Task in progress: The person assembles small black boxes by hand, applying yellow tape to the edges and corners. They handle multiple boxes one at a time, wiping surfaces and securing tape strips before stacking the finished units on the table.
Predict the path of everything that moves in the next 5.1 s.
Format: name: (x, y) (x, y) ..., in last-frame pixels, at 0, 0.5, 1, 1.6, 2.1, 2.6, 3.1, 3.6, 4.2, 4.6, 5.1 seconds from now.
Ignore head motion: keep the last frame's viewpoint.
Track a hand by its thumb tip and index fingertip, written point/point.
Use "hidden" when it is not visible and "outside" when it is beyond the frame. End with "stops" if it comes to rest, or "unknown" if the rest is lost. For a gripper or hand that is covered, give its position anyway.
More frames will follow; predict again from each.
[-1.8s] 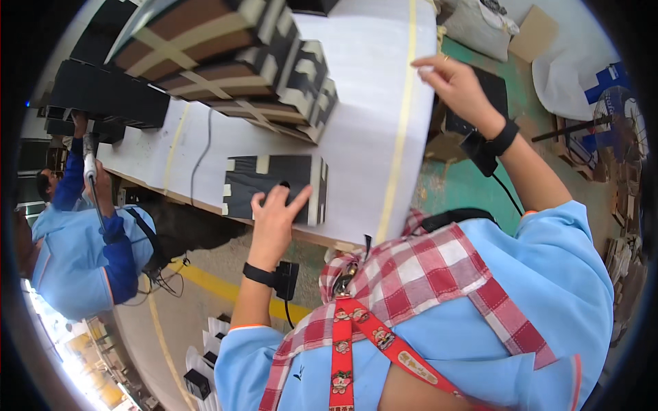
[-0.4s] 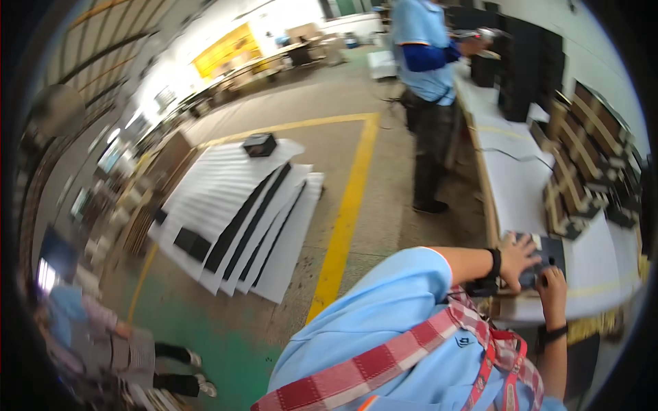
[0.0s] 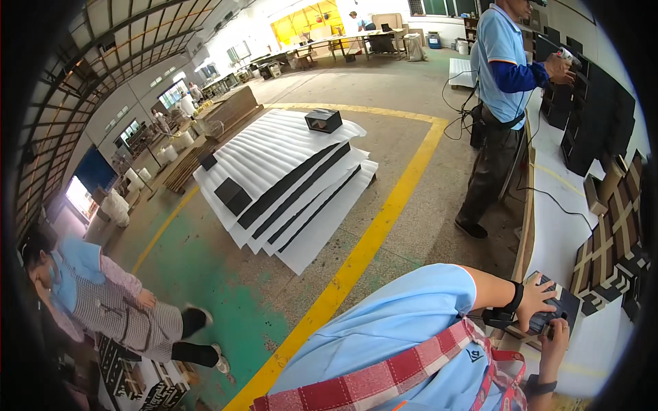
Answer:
black wood-grain box: (547, 305) (534, 315) (541, 327) (543, 326) (546, 328) (548, 327) (545, 326) (546, 329) (550, 338) (543, 341) (542, 345)
brown panel with round hole: hidden hidden hidden hidden hidden hidden hidden hidden (564, 332) (556, 335) (553, 340)
left hand: (520, 332)/(552, 311) (545, 316)/(556, 305) outside (530, 336)/(555, 302) (519, 344)/(551, 308) (523, 341)/(553, 308) (524, 341)/(553, 309) (523, 342)/(553, 309) (544, 331)/(554, 325) (543, 335)/(551, 331) (553, 329)/(563, 323)
right hand: (544, 339)/(555, 323) (536, 338)/(545, 331) (535, 355)/(549, 341) (551, 334)/(554, 330) (549, 334)/(551, 333) (552, 328)/(552, 328) (539, 349)/(542, 346) (538, 347)/(541, 346) (560, 343)/(560, 342) (559, 359)/(555, 357) (556, 358)/(551, 359)

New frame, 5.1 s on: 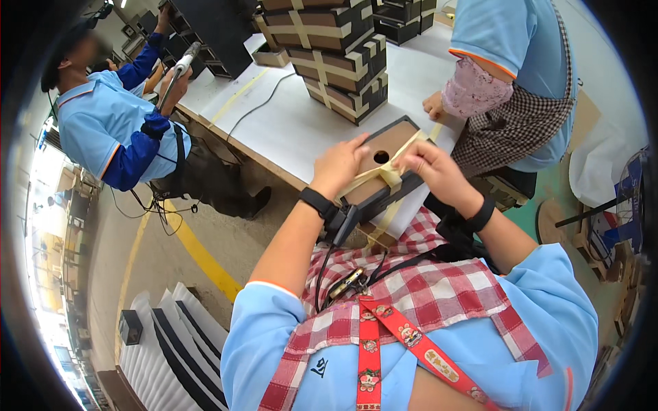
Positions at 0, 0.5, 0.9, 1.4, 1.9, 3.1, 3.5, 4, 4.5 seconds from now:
black wood-grain box: (385, 167) (378, 166) (371, 173) (365, 168) (369, 163) stops
brown panel with round hole: (381, 157) (372, 156) (366, 160) (367, 154) stops
wad of yellow masking tape: (391, 172) (460, 140) hidden hidden hidden (320, 186) (361, 167) (378, 172) (449, 133)
left hand: (369, 153)/(367, 137) (371, 167)/(366, 158) (350, 156)/(347, 155) (320, 163)/(323, 163) (333, 220)/(328, 219) (328, 188)/(331, 171) (335, 167)/(368, 150) (348, 170)/(372, 158) (321, 162)/(320, 145)
right hand: (406, 159)/(405, 166) (473, 145)/(474, 137) (406, 136)/(396, 130) (424, 106)/(420, 108) (444, 123)/(447, 124) (461, 102)/(452, 92) (365, 178)/(368, 160) (397, 134)/(396, 122) (449, 113)/(448, 112)

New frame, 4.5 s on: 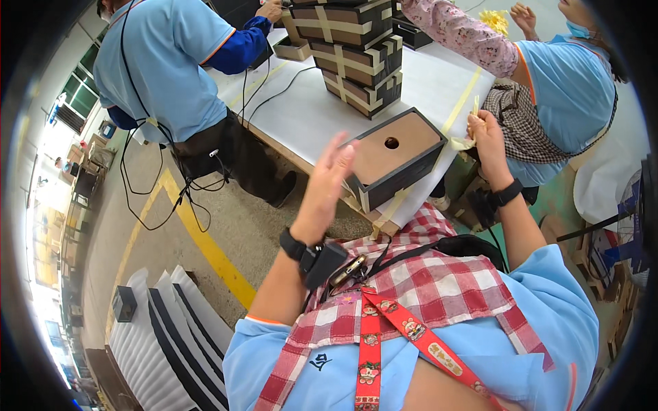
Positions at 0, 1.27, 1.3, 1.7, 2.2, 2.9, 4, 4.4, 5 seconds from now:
black wood-grain box: (394, 158) (396, 174) (396, 174) (397, 169) (397, 167) (406, 170) (387, 170) stops
brown panel with round hole: (392, 145) (387, 152) (385, 150) (290, 132) (316, 138) stops
glossy brown panel with round hole: hidden hidden hidden hidden hidden (428, 172) (387, 168) stops
wad of yellow masking tape: (468, 136) (403, 124) (404, 124) (465, 140) (451, 155) (472, 152) (425, 143) (424, 150) (392, 164)
left hand: (350, 148)/(346, 133) (374, 163)/(373, 134) (371, 156)/(373, 135) (282, 152)/(289, 148) (355, 152)/(352, 147) (358, 169)/(370, 170) (365, 166)/(364, 154) (363, 162)/(361, 150) (366, 152)/(368, 147)
right hand: (470, 116)/(468, 115) (398, 132)/(402, 123) (396, 136)/(399, 127) (449, 140)/(449, 150) (437, 153)/(442, 145) (463, 144)/(459, 143) (412, 143)/(415, 143) (416, 152)/(411, 146) (395, 167)/(389, 157)

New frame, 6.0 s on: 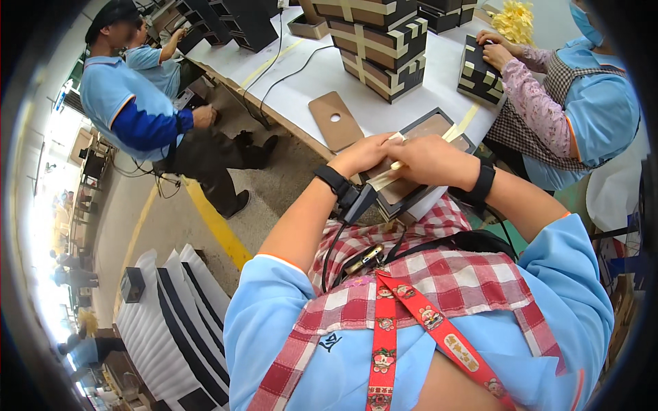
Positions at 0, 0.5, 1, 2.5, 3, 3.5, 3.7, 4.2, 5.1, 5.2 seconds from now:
glossy brown panel with round hole: (416, 154) (418, 163) (418, 155) (419, 157) (419, 157) (419, 157) (419, 157) (424, 81) (322, 119) (307, 120)
wad of yellow masking tape: (397, 165) (472, 133) (505, 173) (392, 118) (372, 118) (390, 128) (323, 123) (341, 135) (293, 130) (283, 133)
left hand: (399, 142)/(402, 145) (397, 140)/(395, 146) (398, 138)/(392, 127) (379, 135)/(383, 110) (365, 121)/(375, 102) (389, 135)/(395, 119) (329, 128)/(324, 118) (347, 134)/(343, 124) (302, 134)/(309, 134) (297, 135)/(297, 141)
right hand: (396, 175)/(398, 160) (464, 148)/(466, 150) (495, 181)/(501, 188) (403, 153)/(404, 142) (417, 107)/(410, 84) (404, 140)/(397, 127) (434, 126)/(433, 117) (426, 82)/(432, 90) (423, 141)/(424, 137) (422, 149)/(424, 146)

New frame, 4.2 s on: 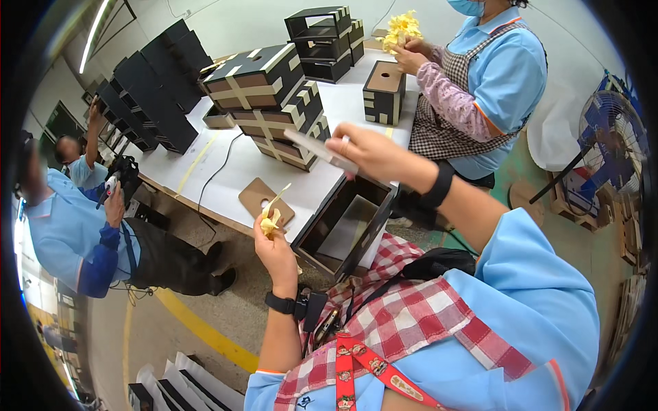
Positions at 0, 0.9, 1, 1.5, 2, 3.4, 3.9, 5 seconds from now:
black wood-grain box: (344, 226) (354, 214) (351, 217) (350, 217) (359, 221) (342, 218) (344, 210) (333, 217)
glossy brown panel with round hole: (322, 150) (250, 213) (239, 215) (263, 200) stops
wad of yellow masking tape: (270, 222) (228, 229) (222, 233) (254, 219) (265, 237) (246, 231) (242, 267) (296, 255)
left hand: (276, 219)/(269, 211) (237, 231)/(244, 228) (235, 231)/(237, 236) (260, 215)/(264, 218) (277, 239)/(272, 240) (246, 242)/(224, 221) (247, 257)/(240, 250) (311, 250)/(308, 263)
right hand: (325, 148)/(336, 151) (345, 201)/(345, 196) (347, 207)/(349, 203) (344, 207)/(350, 206) (360, 253)/(362, 230) (359, 251)/(358, 229) (364, 232)/(364, 214) (326, 157)/(330, 151)

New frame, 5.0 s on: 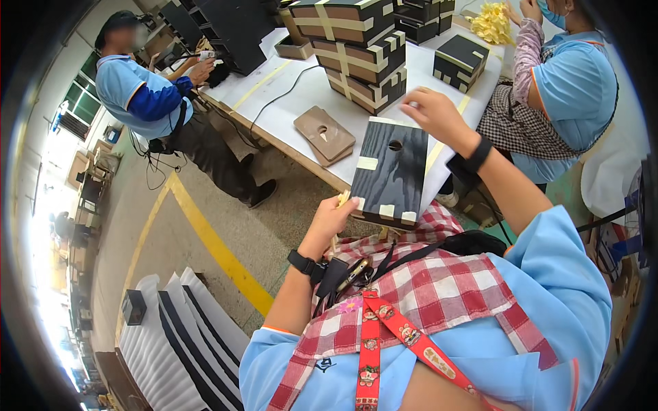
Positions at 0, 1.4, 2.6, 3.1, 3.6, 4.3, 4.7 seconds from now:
black wood-grain box: (391, 172) (396, 171) (398, 172) (394, 171) (390, 165) (391, 168) (400, 158)
wad of yellow masking tape: (343, 198) (371, 185) (371, 183) (369, 178) (365, 169) (356, 180) (345, 180)
left hand: (360, 198)/(353, 210) (385, 189)/(382, 198) (384, 187)/(383, 196) (378, 180)/(373, 181) (367, 182)/(369, 176) (359, 185)/(359, 176) (350, 185)/(348, 180)
right hand: (402, 109)/(406, 105) (397, 151)/(396, 151) (384, 142)/(382, 141) (389, 134)/(386, 132) (386, 163)/(373, 153) (388, 200)/(367, 175) (432, 177)/(407, 153)

